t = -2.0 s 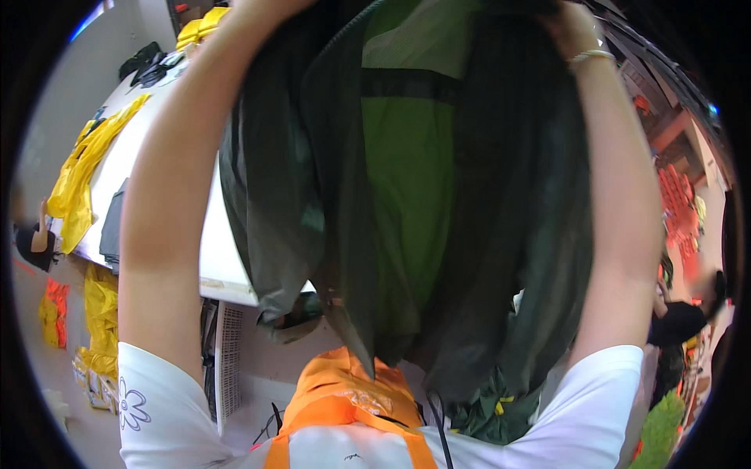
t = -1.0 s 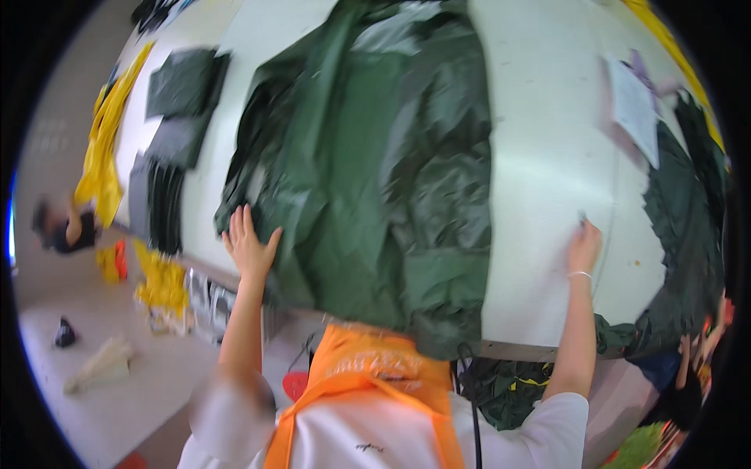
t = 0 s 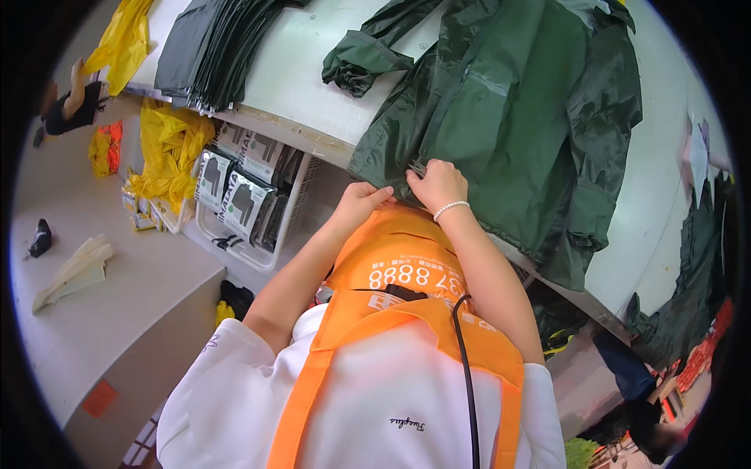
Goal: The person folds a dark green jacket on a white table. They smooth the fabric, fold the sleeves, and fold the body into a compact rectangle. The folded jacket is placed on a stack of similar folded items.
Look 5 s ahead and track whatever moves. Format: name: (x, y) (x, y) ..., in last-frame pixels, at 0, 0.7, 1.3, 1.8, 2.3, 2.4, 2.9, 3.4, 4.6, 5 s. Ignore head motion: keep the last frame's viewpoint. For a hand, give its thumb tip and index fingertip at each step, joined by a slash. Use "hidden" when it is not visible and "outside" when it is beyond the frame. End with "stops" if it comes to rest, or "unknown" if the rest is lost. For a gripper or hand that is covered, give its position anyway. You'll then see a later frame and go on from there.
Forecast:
dark green jacket: (505, 111) (539, 133) (561, 153) (536, 114) (510, 89) (513, 70) (512, 67) (509, 60) (520, 58) (516, 58)
pink thread snips: (418, 170) (560, 257) (562, 284) (549, 262) (505, 197) (480, 148) (444, 97) (418, 86) (489, 119) (457, 130)
left hand: (391, 189)/(390, 198) (510, 240)/(506, 242) (532, 255)/(526, 251) (525, 262)/(525, 262) (349, 71)/(340, 67) (370, 82)/(364, 67) (374, 123)/(373, 110) (381, 27)/(424, 39) (385, 61)/(394, 68) (407, 99)/(416, 80)
right hand: (410, 174)/(428, 179) (538, 234)/(530, 232) (540, 269)/(550, 257) (527, 245)/(539, 224) (497, 193)/(504, 182) (470, 151)/(481, 135) (426, 115)/(446, 94) (398, 105)/(414, 85) (460, 110)/(473, 122) (437, 124)/(453, 118)

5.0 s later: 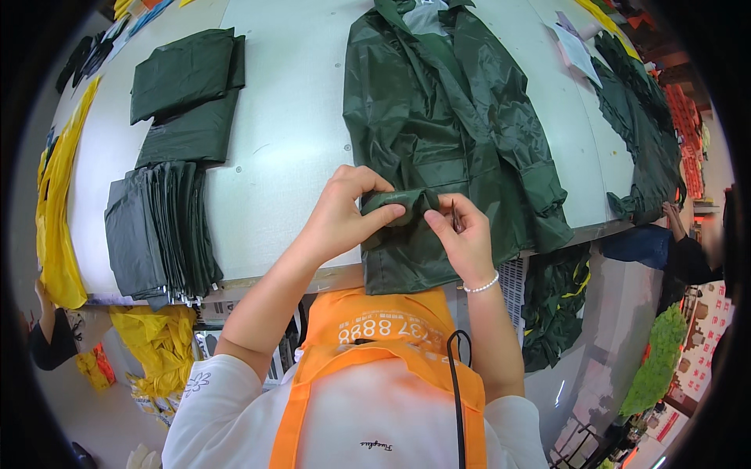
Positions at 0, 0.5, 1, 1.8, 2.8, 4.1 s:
dark green jacket: (446, 129) (437, 125) (437, 130) (436, 135) (421, 142) (434, 115)
pink thread snips: (455, 220) (445, 222) (436, 216) (423, 218) (384, 244) (469, 214)
left hand: (390, 211)/(387, 192) (384, 222)/(390, 210) (399, 226)/(399, 217) (396, 196)/(394, 199) (332, 270)/(331, 268) (316, 189)/(312, 194)
right hand: (422, 216)/(428, 204) (417, 218)/(422, 208) (427, 217)/(427, 205) (415, 221)/(421, 214) (379, 255)/(368, 236) (450, 200)/(463, 189)

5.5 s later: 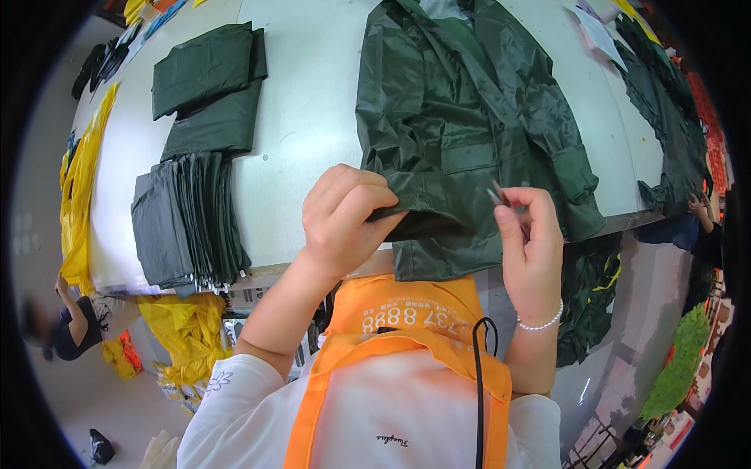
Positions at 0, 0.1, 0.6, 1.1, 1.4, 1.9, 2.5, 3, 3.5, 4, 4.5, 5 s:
dark green jacket: (464, 123) (466, 126) (472, 128) (494, 149) (525, 147) (560, 164) (590, 165) (613, 165) (616, 163) stops
pink thread snips: (502, 200) (464, 215) (448, 217) (560, 192) (625, 167) (627, 212) (638, 218) (648, 202) (650, 197) (650, 194) (647, 186) (648, 187)
left hand: (398, 206)/(386, 200) (399, 209)/(391, 202) (395, 219)/(394, 210) (359, 257)/(343, 246) (525, 221)/(527, 182) (600, 217)/(592, 226) (626, 194)/(623, 193) (637, 192)/(633, 189) (638, 193)/(637, 189) (638, 183)/(632, 181) stops
right hand: (494, 212)/(502, 201) (461, 222)/(466, 208) (434, 222)/(444, 209) (553, 202)/(577, 172) (612, 165)/(610, 163) (625, 213)/(622, 202) (632, 212)/(630, 213) (641, 194)/(643, 188) (644, 192)/(644, 190) (646, 190)/(645, 189) stops

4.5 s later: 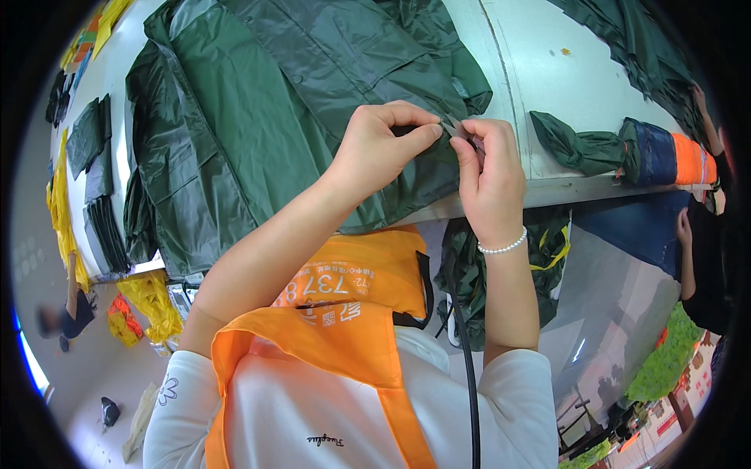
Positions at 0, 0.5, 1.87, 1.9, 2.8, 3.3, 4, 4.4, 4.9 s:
dark green jacket: (299, 111) (299, 111) (293, 104) (292, 104) (292, 93) (297, 99) (294, 103) (294, 106) (288, 107)
pink thread snips: (464, 135) (464, 137) (470, 168) (478, 166) (487, 144) (484, 155) (480, 143) (482, 161) (487, 151)
left hand: (435, 131)/(433, 127) (435, 133)/(434, 130) (433, 168)/(433, 155) (433, 167)/(432, 156) (442, 159)/(429, 149) (445, 174)/(438, 159) (432, 164)/(424, 157) (433, 165)/(428, 157) (441, 161)/(446, 138)
right hand: (456, 140)/(470, 129) (456, 139)/(467, 131) (459, 164)/(457, 154) (459, 162)/(458, 153) (472, 146)/(477, 133) (448, 150)/(458, 139) (452, 137)/(446, 135) (456, 152)/(455, 136) (458, 143)/(459, 150)

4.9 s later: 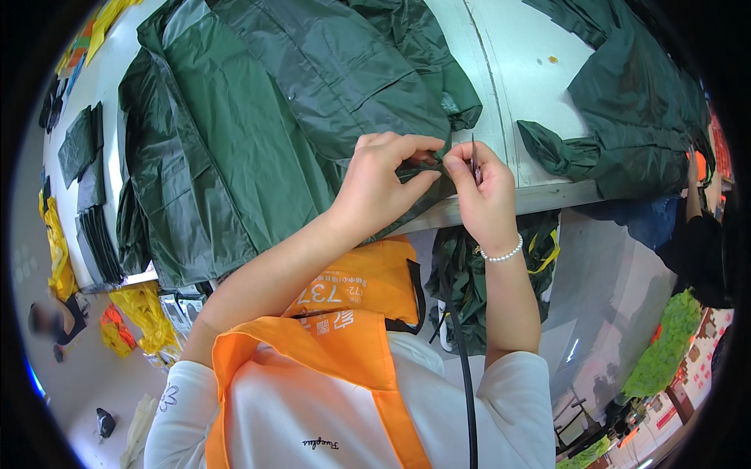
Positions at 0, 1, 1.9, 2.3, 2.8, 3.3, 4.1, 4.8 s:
dark green jacket: (282, 123) (282, 126) (268, 128) (212, 131) (220, 122) (221, 125) (216, 124) (212, 138)
pink thread snips: (475, 164) (466, 172) (479, 129) (373, 151) (389, 69) (425, 84) (414, 119) (402, 158)
left hand: (431, 175)/(436, 153) (432, 178)/(429, 168) (280, 271)/(278, 262) (255, 124)/(315, 101) (332, 146)/(328, 111) (307, 115)/(302, 114) (332, 84)/(324, 75) (298, 71)/(285, 66)
right hand: (447, 158)/(449, 164) (457, 174)/(467, 166) (461, 123)/(463, 130) (355, 138)/(351, 122) (345, 87)/(353, 72) (394, 88)/(382, 85) (380, 120)/(384, 112) (363, 150)/(390, 153)

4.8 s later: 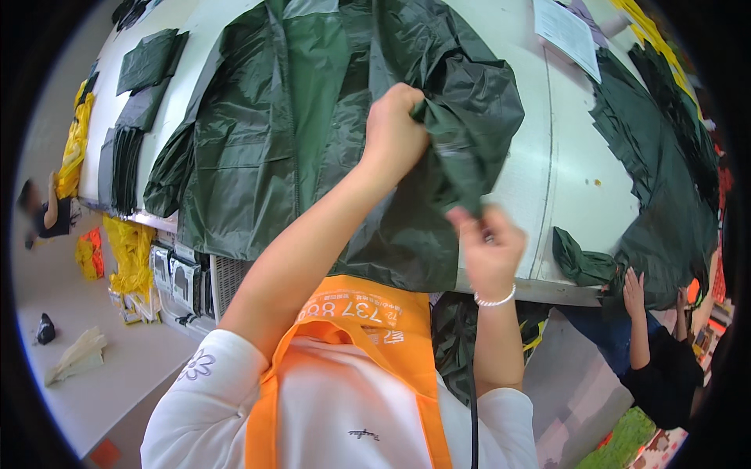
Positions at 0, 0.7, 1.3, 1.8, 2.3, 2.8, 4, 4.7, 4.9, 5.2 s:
dark green jacket: (334, 141) (348, 145) (348, 146) (348, 149) (362, 142) (357, 148) (357, 153) stops
pink thread snips: (487, 234) (559, 263) (566, 258) (522, 267) (516, 243) (520, 222) (526, 229) (494, 240) (495, 246) (493, 239)
left hand: (430, 125)/(422, 115) (453, 207)/(431, 199) (423, 213)/(401, 209) (445, 219)/(447, 210) (449, 225)/(450, 220) (454, 226)/(450, 223) (443, 239)/(442, 231) (447, 227)/(439, 221) (448, 231)/(440, 225) (452, 236)/(443, 229)
right hand: (460, 216)/(480, 227) (542, 241)/(549, 258) (529, 235)/(538, 254) (503, 255)/(518, 264) (480, 234)/(485, 221) (500, 209)/(500, 213) (509, 229)/(500, 229) (484, 245)/(490, 236) stops

